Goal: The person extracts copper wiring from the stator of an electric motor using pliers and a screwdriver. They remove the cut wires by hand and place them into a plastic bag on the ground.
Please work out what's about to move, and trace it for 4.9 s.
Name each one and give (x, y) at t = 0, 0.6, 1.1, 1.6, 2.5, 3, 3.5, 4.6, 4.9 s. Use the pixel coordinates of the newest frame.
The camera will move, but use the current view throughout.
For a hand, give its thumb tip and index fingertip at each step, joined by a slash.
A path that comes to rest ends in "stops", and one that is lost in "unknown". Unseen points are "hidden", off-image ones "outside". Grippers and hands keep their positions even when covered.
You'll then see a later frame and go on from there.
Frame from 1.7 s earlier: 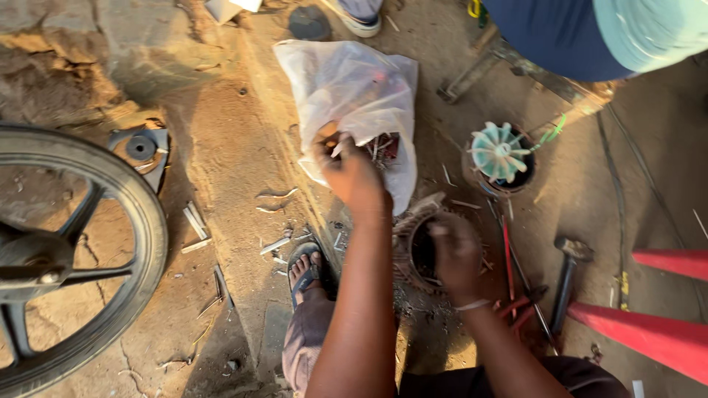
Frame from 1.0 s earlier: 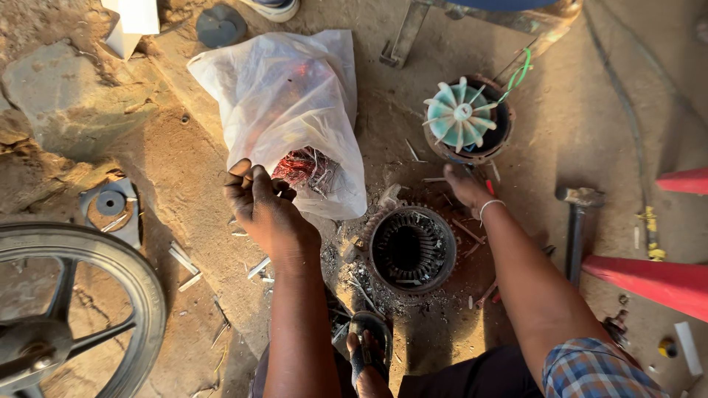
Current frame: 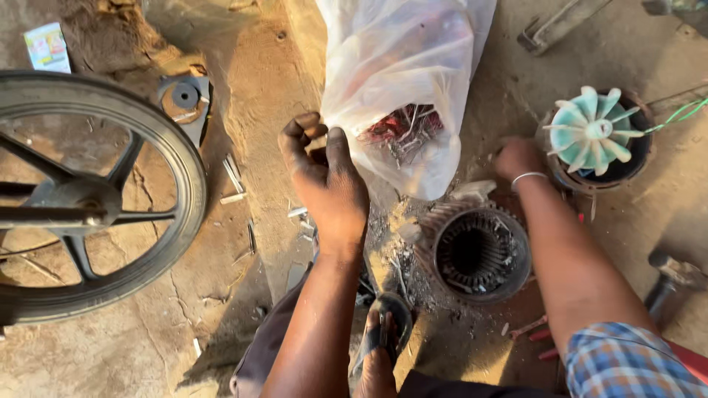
left hand: (335, 137)/(316, 121) (619, 212)/(618, 195) (440, 141)/(423, 138) (427, 132)/(415, 134) (327, 116)/(324, 111) (325, 111)/(325, 106) (331, 101)/(330, 90) (480, 110)/(468, 119) (403, 96)/(366, 79)
right hand: (491, 154)/(489, 148) (475, 222)/(472, 203) (474, 179)/(472, 170) (482, 131)/(475, 135) (477, 251)/(482, 252) (487, 241)/(492, 240) (522, 251)/(514, 234) (486, 148)/(476, 136) (453, 158)/(451, 145)

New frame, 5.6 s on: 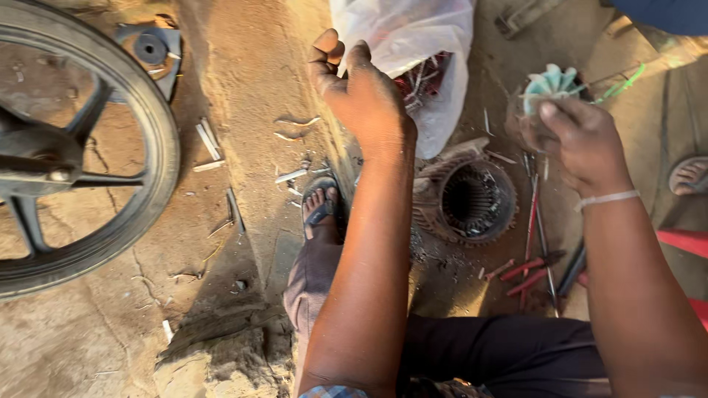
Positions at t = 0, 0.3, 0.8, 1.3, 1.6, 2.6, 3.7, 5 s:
ribbed metal motor stator housing: (467, 198) (467, 198) (467, 198) (467, 198) (467, 198) (459, 207) (479, 282) (452, 279)
left hand: (359, 50)/(336, 36) (365, 46)/(345, 34) (363, 45)/(336, 34) (372, 47)/(347, 36) (372, 48)/(358, 41) (388, 39)/(377, 30) (385, 34)/(372, 24) (497, 166)/(480, 171)
right hand: (539, 114)/(529, 112) (468, 209)/(467, 204) (454, 203)/(455, 202) (456, 210)/(455, 208) (474, 157)/(475, 144) (468, 171)/(465, 162) (526, 239)/(524, 246) (516, 160)/(512, 149)

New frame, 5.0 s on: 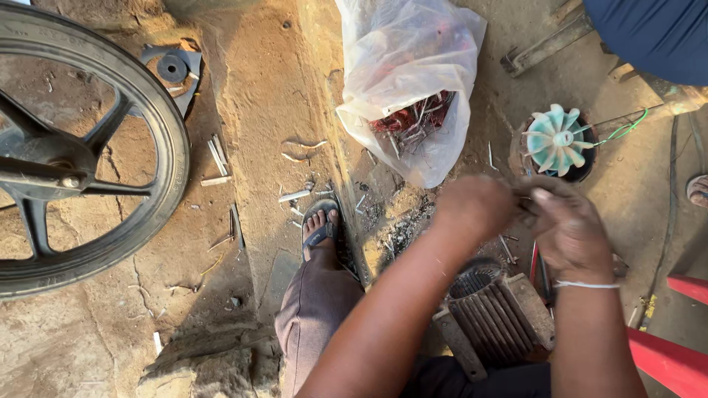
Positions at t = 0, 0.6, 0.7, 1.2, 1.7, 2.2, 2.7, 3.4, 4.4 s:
left hand: (515, 200)/(498, 203) (406, 80)/(390, 66) (406, 76)/(393, 61) (398, 64)/(391, 52) (459, 106)/(461, 100) (404, 184)/(407, 177) (404, 169)/(407, 169) (397, 167)/(397, 169) (395, 183)/(393, 183)
right hand: (536, 195)/(531, 184) (435, 123)/(429, 116) (434, 108)/(437, 93) (497, 169)/(490, 166) (551, 270)/(539, 267) (528, 261)/(516, 250) (521, 258)/(505, 249) (512, 254)/(495, 249) (515, 249)/(500, 243)

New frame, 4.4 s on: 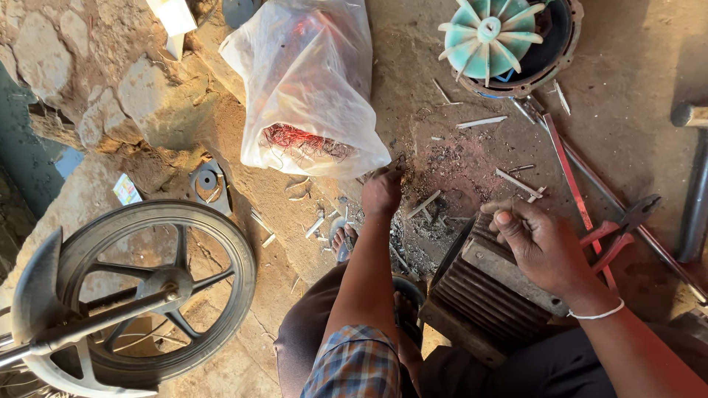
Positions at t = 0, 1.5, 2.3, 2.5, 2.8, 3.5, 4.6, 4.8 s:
left hand: (399, 176)/(403, 175) (354, 213)/(356, 213) (359, 192)/(356, 187) (390, 196)/(382, 182) (389, 195)/(394, 187) (376, 192)/(372, 186) (385, 188)/(375, 179) (392, 197)/(381, 178)
right hand: (496, 215)/(486, 210) (481, 221)/(479, 212) (482, 222)/(482, 212) (482, 222)/(480, 211) (485, 226)/(483, 216) (488, 230)/(486, 219) (485, 233)/(482, 221) (483, 233)/(481, 222)

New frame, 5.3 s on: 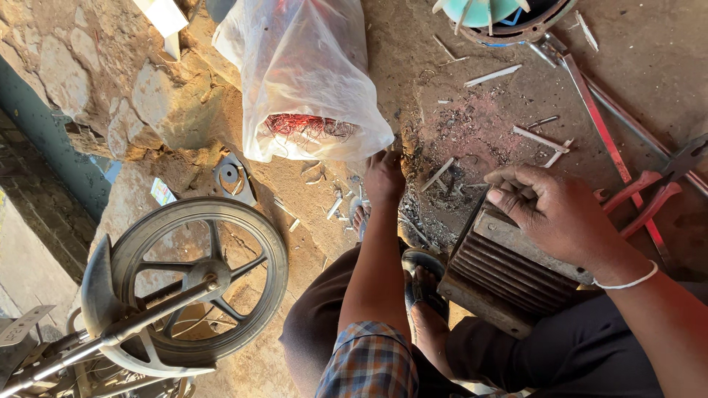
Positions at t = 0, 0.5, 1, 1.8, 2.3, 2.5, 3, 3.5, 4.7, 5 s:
white plastic bag of copper wire: (305, 80) (305, 80) (305, 80) (305, 80) (305, 80) (305, 80) (305, 80) (304, 78) (312, 114) (312, 114)
left hand: (398, 157)/(400, 154) (380, 158)/(385, 152) (405, 162)/(397, 150) (400, 158)/(408, 154) (380, 183)/(389, 178) (307, 115)/(309, 112) (312, 152)/(305, 132) (371, 130)/(365, 125) (390, 159)/(384, 137) (282, 219)/(258, 214)
right hand: (492, 196)/(493, 180) (495, 194)/(496, 180) (495, 195)/(495, 180) (490, 192)/(493, 178) (489, 195)/(490, 178) (489, 195)/(492, 181) (549, 149)/(543, 142) (562, 147)/(557, 142) outside (598, 143)/(593, 136)

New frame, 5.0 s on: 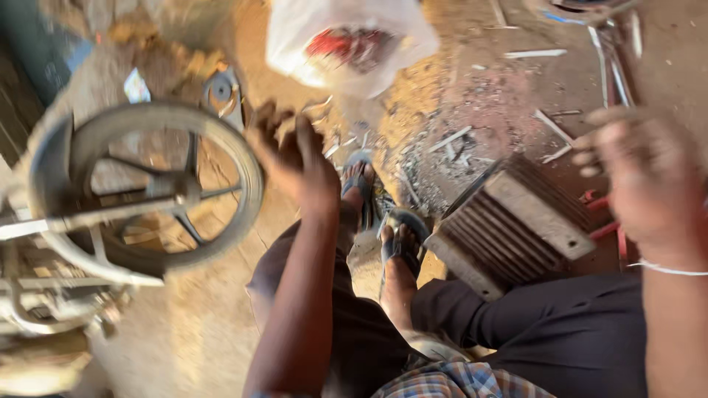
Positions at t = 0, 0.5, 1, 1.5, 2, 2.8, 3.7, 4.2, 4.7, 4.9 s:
ribbed metal motor stator housing: (511, 228) (521, 201) (490, 173) (447, 168) stops
left hand: (295, 118)/(270, 105) (252, 76)/(233, 75) (243, 79)/(255, 87) (215, 107)/(229, 116) (207, 117)/(215, 119) (211, 105)/(222, 105) (209, 103)/(214, 102) (218, 97)/(218, 91) (216, 98)/(207, 86) (223, 101)/(213, 85)
right hand: (608, 137)/(602, 133) (570, 122)/(600, 120) (523, 74)/(538, 56) (455, 147)/(462, 142) (464, 123)/(469, 118) (457, 126)/(456, 120) (470, 109)/(477, 101) (438, 118)/(445, 100) (423, 126)/(422, 101) (435, 128)/(445, 109)

